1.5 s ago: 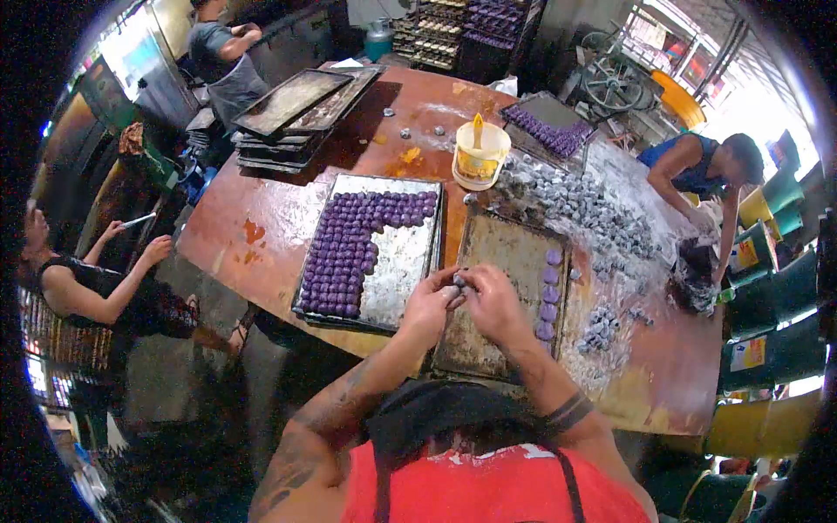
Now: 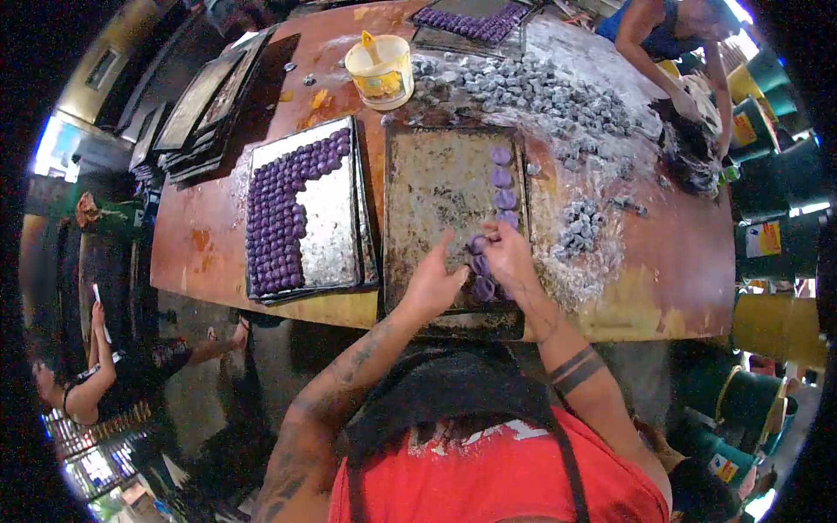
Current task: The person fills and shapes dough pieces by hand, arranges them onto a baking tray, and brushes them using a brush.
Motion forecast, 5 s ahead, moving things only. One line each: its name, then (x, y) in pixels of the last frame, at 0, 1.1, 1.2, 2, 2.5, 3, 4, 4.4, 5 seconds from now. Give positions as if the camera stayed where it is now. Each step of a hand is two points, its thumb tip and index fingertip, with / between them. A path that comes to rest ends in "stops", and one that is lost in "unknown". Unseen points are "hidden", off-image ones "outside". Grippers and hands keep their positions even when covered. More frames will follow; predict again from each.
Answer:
purple dough piece: hidden (549, 253) (485, 234) (459, 195) (478, 225) (483, 216) stops
purple dough piece: hidden hidden hidden hidden hidden hidden (535, 254) (446, 217) (482, 195)
dark purple filling ball: hidden (330, 194) (399, 206) hidden hidden hidden hidden hidden hidden
dark purple filling ball: hidden hidden hidden hidden hidden hidden (304, 197) (437, 223) hidden
left hand: (458, 266)/(446, 230) (344, 192)/(341, 193) (397, 207)/(395, 201) (441, 210)/(437, 198) (482, 229)/(487, 221) (451, 256)/(438, 217) (323, 205)/(320, 201) (446, 221)/(447, 208) (466, 211)/(466, 200)
right hand: (480, 242)/(479, 233) (527, 252)/(527, 246) (480, 238)/(479, 228) (459, 200)/(458, 183) (461, 231)/(469, 214) (487, 218)/(487, 207) (515, 258)/(511, 248) (457, 224)/(451, 201) (488, 203)/(489, 190)

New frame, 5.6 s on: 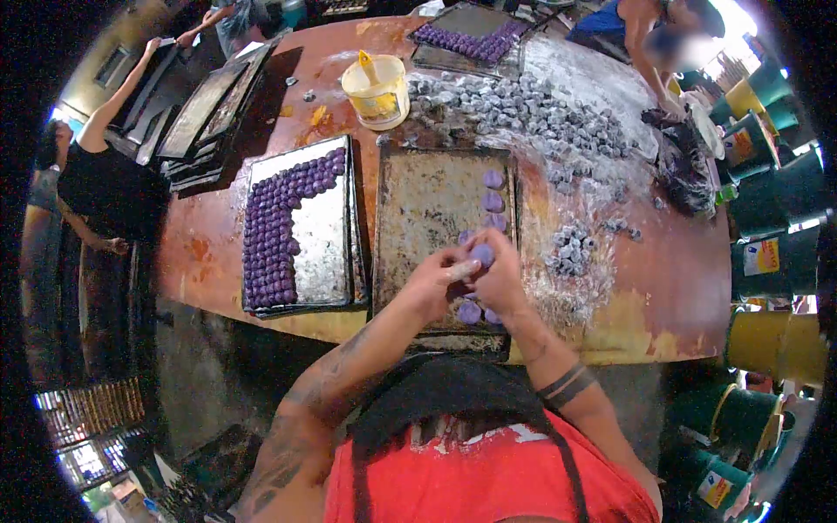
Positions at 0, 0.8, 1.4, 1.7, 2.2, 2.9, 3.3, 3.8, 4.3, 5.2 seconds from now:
purple dough piece: (481, 256) (468, 220) stops
purple dough piece: hidden hidden (546, 273) (451, 247) (481, 220) (496, 250) (470, 201) stops
purple dough piece: hidden hidden hidden hidden hidden hidden hidden hidden (557, 264) (421, 226)
dark purple filling ball: hidden hidden (337, 236) (442, 253) hidden hidden hidden hidden hidden hidden
left hand: (469, 259)/(473, 250) (425, 293)/(424, 278) (340, 233)/(341, 226) (443, 253)/(448, 235) (468, 222)/(468, 205) (495, 258)/(495, 246) (448, 246)/(438, 217) (393, 272)/(391, 265) (284, 230)/(278, 230) (402, 231)/(406, 225)
right hand: (458, 269)/(468, 247) (490, 225)/(486, 209) (525, 269)/(527, 267) (454, 252)/(447, 234) (475, 228)/(480, 218) (474, 255)/(484, 236) (469, 203)/(469, 194) (516, 158)/(508, 151) (549, 254)/(551, 251) (423, 234)/(423, 219)

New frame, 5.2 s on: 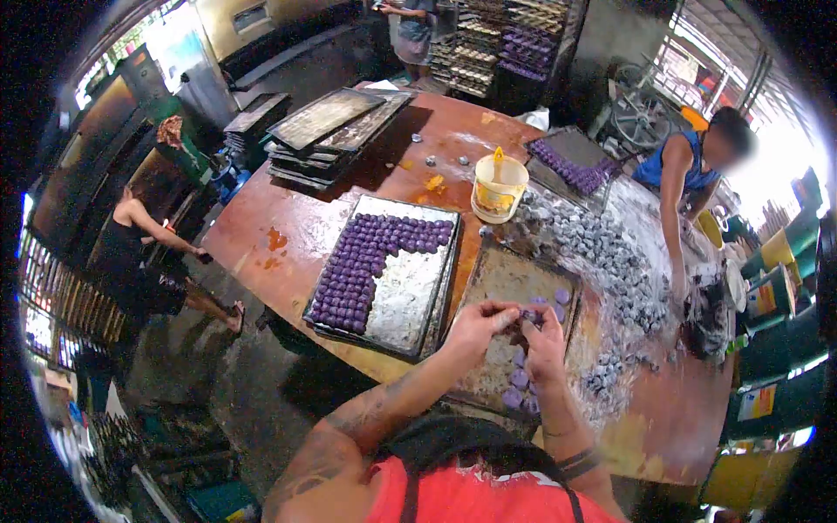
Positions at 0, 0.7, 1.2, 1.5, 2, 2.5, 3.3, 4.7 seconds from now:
purple dough piece: (528, 315) (539, 335) (544, 290) (536, 292) (544, 289) stops
purple dough piece: hidden hidden hidden hidden (611, 343) (501, 324) (527, 308) (490, 393)
left hand: (516, 314)/(515, 310) (542, 338)/(542, 331) (519, 320)/(514, 291) (483, 330)/(483, 321) (395, 263)/(390, 259) (506, 324)/(509, 312) (531, 309)/(531, 297) (435, 333)/(437, 328)
right hand: (522, 322)/(524, 310) (529, 334)/(538, 319) (548, 291)/(551, 286) (535, 302)/(540, 287) (605, 343)/(609, 334) (513, 333)/(511, 311) (534, 326)/(543, 304) (590, 385)/(590, 373)

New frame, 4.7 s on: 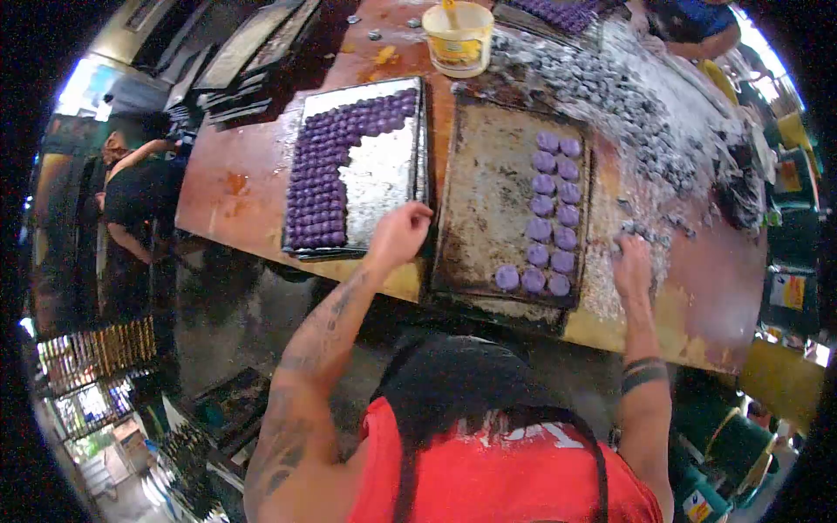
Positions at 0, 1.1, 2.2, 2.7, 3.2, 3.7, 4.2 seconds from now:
purple dough piece: (625, 241) (513, 211) (483, 222) (480, 276) (497, 281) stops
purple dough piece: hidden hidden hidden hidden hidden (632, 265) (602, 257)
left hand: (423, 221)/(424, 214) (511, 208)/(512, 191) (488, 229)/(492, 213) (440, 247)/(438, 217) (375, 222)/(372, 218) (357, 199)/(353, 194) (547, 243)/(541, 228)
right hand: (623, 257)/(620, 241) (515, 219)/(523, 193) (476, 239)/(489, 214) (493, 285)/(494, 260) (628, 249)/(630, 236) (617, 266)/(620, 251) (582, 256)/(580, 243)

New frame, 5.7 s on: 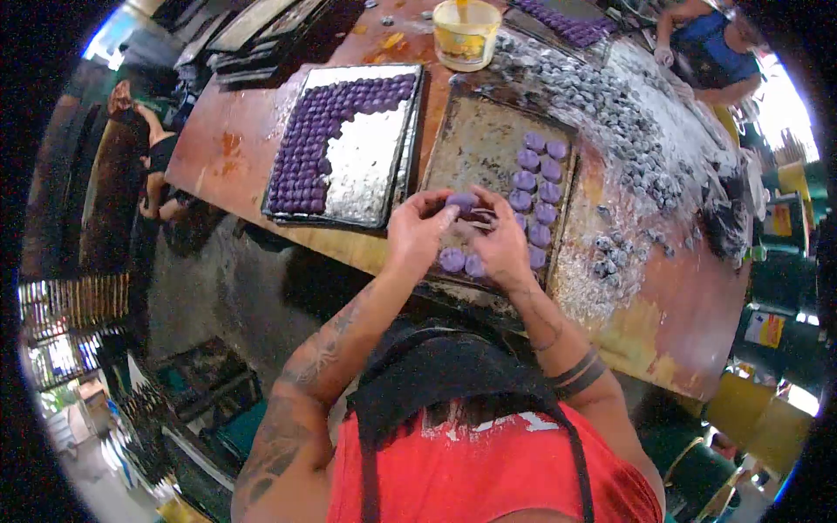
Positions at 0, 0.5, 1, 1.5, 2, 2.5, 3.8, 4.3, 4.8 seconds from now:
purple dough piece: (462, 204) (413, 254) (453, 263) stops
purple dough piece: hidden hidden (598, 216) (495, 192) (528, 191) (520, 221) (494, 244) stops
purple dough piece: hidden hidden hidden hidden hidden hidden (603, 250) (483, 152) (546, 177)
dark purple filling ball: hidden hidden (316, 160) (476, 198) hidden hidden hidden hidden hidden
left hand: (459, 212)/(457, 200) (382, 227)/(376, 210) (327, 165)/(325, 159) (480, 195)/(481, 181) (506, 187)/(508, 180) (509, 209)/(509, 191) (319, 179)/(314, 178) (481, 191)/(482, 180) (505, 189)/(507, 179)
right hand: (459, 225)/(472, 199) (409, 294)/(412, 257) (593, 226)/(596, 215) (502, 201)/(500, 181) (516, 193)/(516, 181) (487, 221)/(500, 182) (594, 260)/(597, 247) (498, 202)/(496, 185) (515, 194)/(518, 185)

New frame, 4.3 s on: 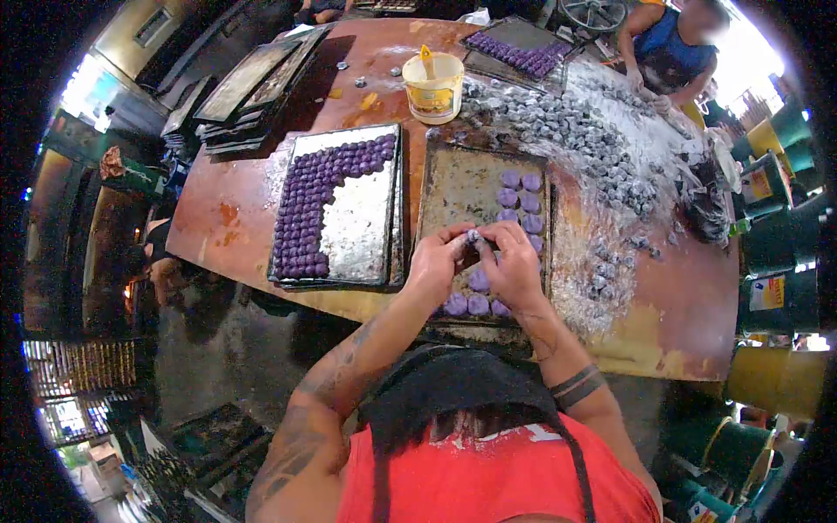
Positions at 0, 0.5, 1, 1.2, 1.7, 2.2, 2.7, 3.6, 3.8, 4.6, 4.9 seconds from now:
purple dough piece: (473, 238) (509, 246) (481, 274) (492, 278) (454, 277) (466, 286) stops
purple dough piece: hidden hidden hidden hidden hidden (584, 267) (499, 250) (485, 231) (458, 227) (427, 280) (431, 282)
left hand: (470, 238)/(469, 227) (491, 233)/(491, 223) (485, 242)/(486, 231) (497, 256)/(502, 248) (440, 274)/(433, 246) (372, 264)/(369, 258) (438, 242)/(438, 232) (483, 241)/(478, 220) (462, 229)/(460, 220) (380, 272)/(366, 251) (404, 283)/(400, 268)
right hand: (486, 245)/(483, 230) (501, 235)/(502, 226) (486, 258)/(481, 235) (479, 258)/(492, 241) (465, 279)/(465, 270) (578, 273)/(583, 260) (498, 256)/(502, 240) (493, 233)/(495, 211) (472, 251)/(473, 223) (434, 287)/(436, 266) (448, 288)/(443, 271)

